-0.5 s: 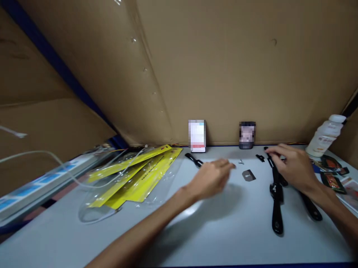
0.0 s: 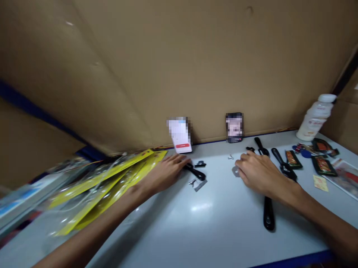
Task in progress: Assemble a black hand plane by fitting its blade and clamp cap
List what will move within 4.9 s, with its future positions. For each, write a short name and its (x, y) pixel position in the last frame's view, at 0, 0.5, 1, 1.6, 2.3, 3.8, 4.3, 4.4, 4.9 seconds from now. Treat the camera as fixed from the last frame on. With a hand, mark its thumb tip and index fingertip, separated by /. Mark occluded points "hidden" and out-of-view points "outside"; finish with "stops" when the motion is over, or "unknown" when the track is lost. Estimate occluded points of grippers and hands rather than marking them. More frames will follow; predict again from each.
black hand plane body: (263, 151) (263, 151) (261, 154) (297, 126) (292, 137) hidden (255, 159) (254, 161) (249, 165)
assembled black hand plane: (268, 205) (268, 205) (268, 205) (288, 175) (271, 156) (267, 147) (267, 151) stops
assembled black hand plane: (288, 171) (288, 171) (288, 171) (292, 173) (275, 153) (276, 145) (277, 150) stops
right hand: (243, 166)/(241, 170) (278, 148)/(281, 143) (256, 145)/(259, 141) (295, 115)/(297, 115) (285, 126)/(285, 127) unknown

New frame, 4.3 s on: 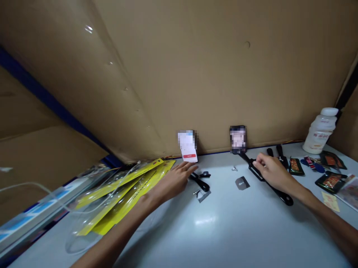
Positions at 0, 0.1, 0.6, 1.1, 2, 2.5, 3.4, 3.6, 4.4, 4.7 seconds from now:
black hand plane body: (193, 176) (193, 176) (194, 177) (174, 177) (196, 186) (201, 188) (202, 188) (202, 189) (199, 186) (199, 190)
black hand plane body: (258, 170) (257, 172) (254, 176) (246, 173) stops
slotted steel plane blade: (204, 196) (204, 196) (204, 196) (204, 196) (204, 196) (224, 180) (225, 180) (226, 181) (214, 191) (211, 194)
left hand: (199, 178)/(201, 168) (197, 180)/(199, 170) (192, 179)/(196, 175) (174, 180)/(181, 174) (203, 176)/(208, 177) (206, 194)/(206, 191) (205, 192)/(204, 205) (205, 192)/(205, 206) (204, 189)/(204, 198) (205, 195)/(205, 201)
right hand: (255, 161)/(259, 166) (255, 165)/(257, 169) (253, 175)/(257, 169) (240, 173)/(239, 171) (238, 164)/(235, 163) (228, 178)/(224, 175) (229, 184)/(227, 179) (229, 184)/(229, 180) (213, 190)/(222, 197) (207, 199)/(223, 200)

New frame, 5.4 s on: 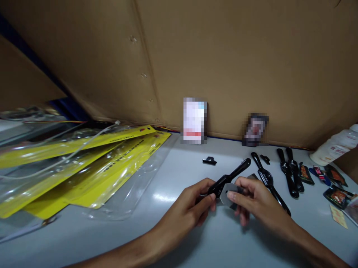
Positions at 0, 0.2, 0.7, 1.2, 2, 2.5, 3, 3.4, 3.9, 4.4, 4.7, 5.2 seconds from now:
black hand plane body: (219, 187) (223, 191) (232, 212) (230, 211) (234, 189) (227, 193) (220, 193) (220, 193) (220, 194) (220, 195) (225, 202) (220, 209)
slotted steel plane blade: (229, 194) (242, 180) (233, 189) (228, 202) (238, 186) (228, 191) (220, 192) (219, 192) (220, 193) (220, 194) (224, 200) (216, 203)
black clamp cap: (265, 159) (265, 159) (265, 159) (265, 159) (265, 159) (265, 159) (265, 159) (265, 159) (265, 159) (264, 159) (257, 168) (224, 203)
left hand: (222, 194)/(217, 202) (223, 198)/(217, 208) (226, 214)/(219, 212) (227, 213)/(217, 210) (225, 198)/(221, 179) (234, 200)/(229, 184) unknown
right hand: (224, 194)/(235, 201) (238, 183)/(244, 186) (235, 188)/(223, 185) (229, 200)/(218, 207) (232, 185)/(237, 189) (221, 193)/(229, 199) (226, 192)/(231, 206) (224, 194)/(231, 210) (268, 157)/(263, 163) (264, 158)/(267, 157) (259, 164)/(252, 162) (226, 194)/(220, 200)

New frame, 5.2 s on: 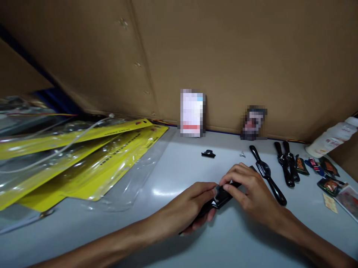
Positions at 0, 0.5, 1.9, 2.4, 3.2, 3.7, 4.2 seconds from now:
black clamp cap: (223, 193) (221, 189) (221, 196) stops
small silver thumbscrew: (242, 155) hidden (221, 189) (221, 191) hidden hidden hidden
left hand: (227, 190)/(214, 210) (226, 195)/(214, 206) (229, 196)/(214, 206) (231, 200)/(214, 211) (235, 199)/(227, 201) (228, 199)/(225, 207) (229, 200)/(224, 208)
right hand: (225, 184)/(220, 189) (240, 162)/(235, 164) (223, 183)/(224, 192) (223, 194)/(223, 204) (222, 192)/(220, 197) (224, 191)/(218, 200) (222, 193)/(223, 203)

